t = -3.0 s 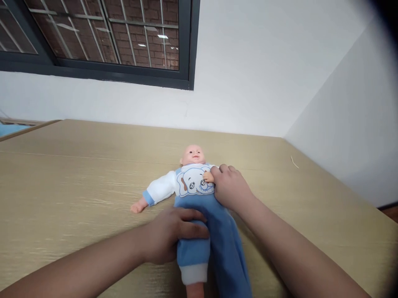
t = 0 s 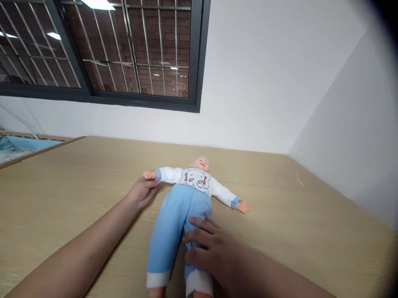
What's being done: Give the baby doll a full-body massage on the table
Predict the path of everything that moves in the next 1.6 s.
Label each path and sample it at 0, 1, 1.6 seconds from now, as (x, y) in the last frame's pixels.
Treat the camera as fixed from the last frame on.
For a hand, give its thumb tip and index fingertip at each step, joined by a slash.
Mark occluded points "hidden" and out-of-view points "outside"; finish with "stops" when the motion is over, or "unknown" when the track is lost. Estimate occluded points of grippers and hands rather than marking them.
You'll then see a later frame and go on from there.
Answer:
baby doll in blue and white outfit: (191, 194) (184, 212) (184, 214)
left hand: (162, 180)/(160, 172) (169, 185)/(165, 184) (169, 189)/(166, 187)
right hand: (195, 292)/(187, 266) (177, 292)/(166, 279) outside

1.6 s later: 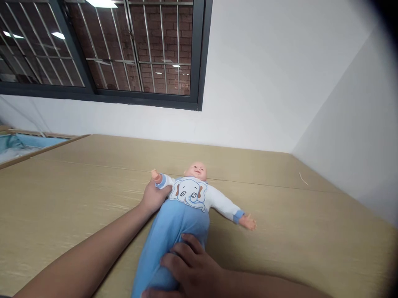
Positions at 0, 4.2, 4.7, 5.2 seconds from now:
baby doll in blue and white outfit: (185, 211) (187, 202) stops
right hand: outside/(144, 295) (191, 240)/(186, 225) (198, 221)/(191, 207) (195, 247)/(188, 222)

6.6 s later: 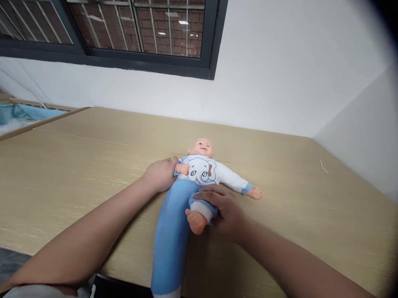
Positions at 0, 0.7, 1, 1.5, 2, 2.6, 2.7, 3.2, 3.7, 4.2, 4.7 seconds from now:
left hand: (180, 175)/(175, 169) (173, 166)/(170, 164) (174, 166)/(170, 165) (175, 168)/(174, 166) (180, 173)/(175, 168) (174, 168)/(172, 167) (174, 168)/(173, 166) (174, 168)/(172, 166) (178, 172)/(175, 168) (180, 172)/(177, 168) (173, 168)/(173, 166)
right hand: (204, 214)/(194, 199) (207, 264)/(182, 258) (206, 263)/(185, 261) (207, 219)/(203, 194) (211, 207)/(202, 191) (207, 264)/(186, 251) (207, 264)/(185, 256) (204, 261)/(185, 250) (209, 200)/(207, 182) (208, 211)/(203, 193) (203, 262)/(183, 260)

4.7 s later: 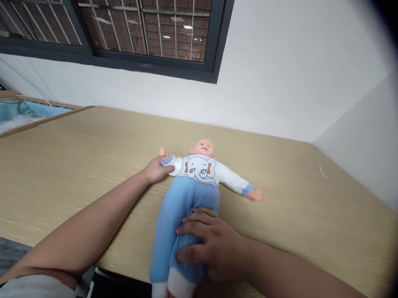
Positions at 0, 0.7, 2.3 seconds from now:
left hand: (173, 168)/(174, 166) (174, 168)/(173, 167) (170, 159)/(170, 155)
right hand: (200, 261)/(180, 258) (215, 212)/(200, 192) (197, 274)/(176, 251)

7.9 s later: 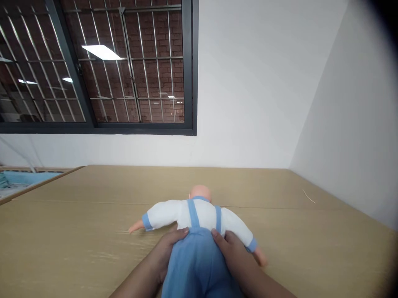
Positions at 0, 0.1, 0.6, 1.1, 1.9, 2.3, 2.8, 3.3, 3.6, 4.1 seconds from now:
baby doll in blue and white outfit: (200, 233) (200, 234) (201, 235) (202, 241) (202, 243) (201, 243) (201, 243) (201, 244) (202, 247) (203, 253)
left hand: (191, 227)/(198, 217) (192, 228)/(199, 218) (188, 230)/(178, 242) (196, 246)/(202, 245) (193, 243)/(201, 233) (192, 242)/(199, 223) (192, 245)/(197, 219) (191, 246)/(198, 216) (193, 246)/(200, 222) (195, 249)/(199, 225)
right hand: (214, 228)/(221, 249) (214, 228)/(223, 249) (217, 234)/(228, 247) (213, 249)/(207, 250) (210, 248)/(203, 236) (210, 249)/(204, 227) (211, 247)/(206, 221) (210, 248)/(206, 217) (210, 250)/(205, 223) (211, 254)/(206, 222)

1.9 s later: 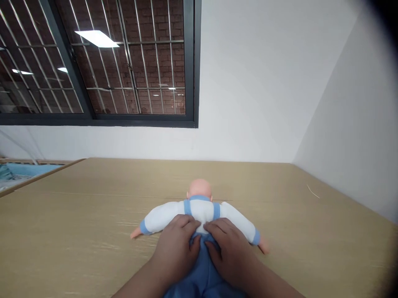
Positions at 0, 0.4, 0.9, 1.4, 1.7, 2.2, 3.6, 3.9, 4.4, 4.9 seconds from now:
baby doll in blue and white outfit: (203, 237) (202, 237) (202, 237) (202, 238) (203, 241) (204, 247) (205, 249) (205, 251) (206, 254) (206, 255)
left hand: (194, 236)/(202, 227) (193, 236)/(200, 217) (193, 239)/(199, 213) (192, 239)/(199, 210) (194, 240)/(202, 216) (196, 243)/(200, 219) (198, 243)/(196, 206) (201, 247)/(201, 215) (201, 249)/(205, 224) (200, 249)/(205, 232)
right hand: (211, 242)/(204, 231) (212, 243)/(205, 221) (212, 241)/(207, 216) (211, 242)/(208, 211) (211, 243)/(206, 217) (212, 247)/(207, 217) (211, 256)/(210, 211) (211, 262)/(206, 212) (212, 264)/(206, 222) (213, 262)/(205, 225)

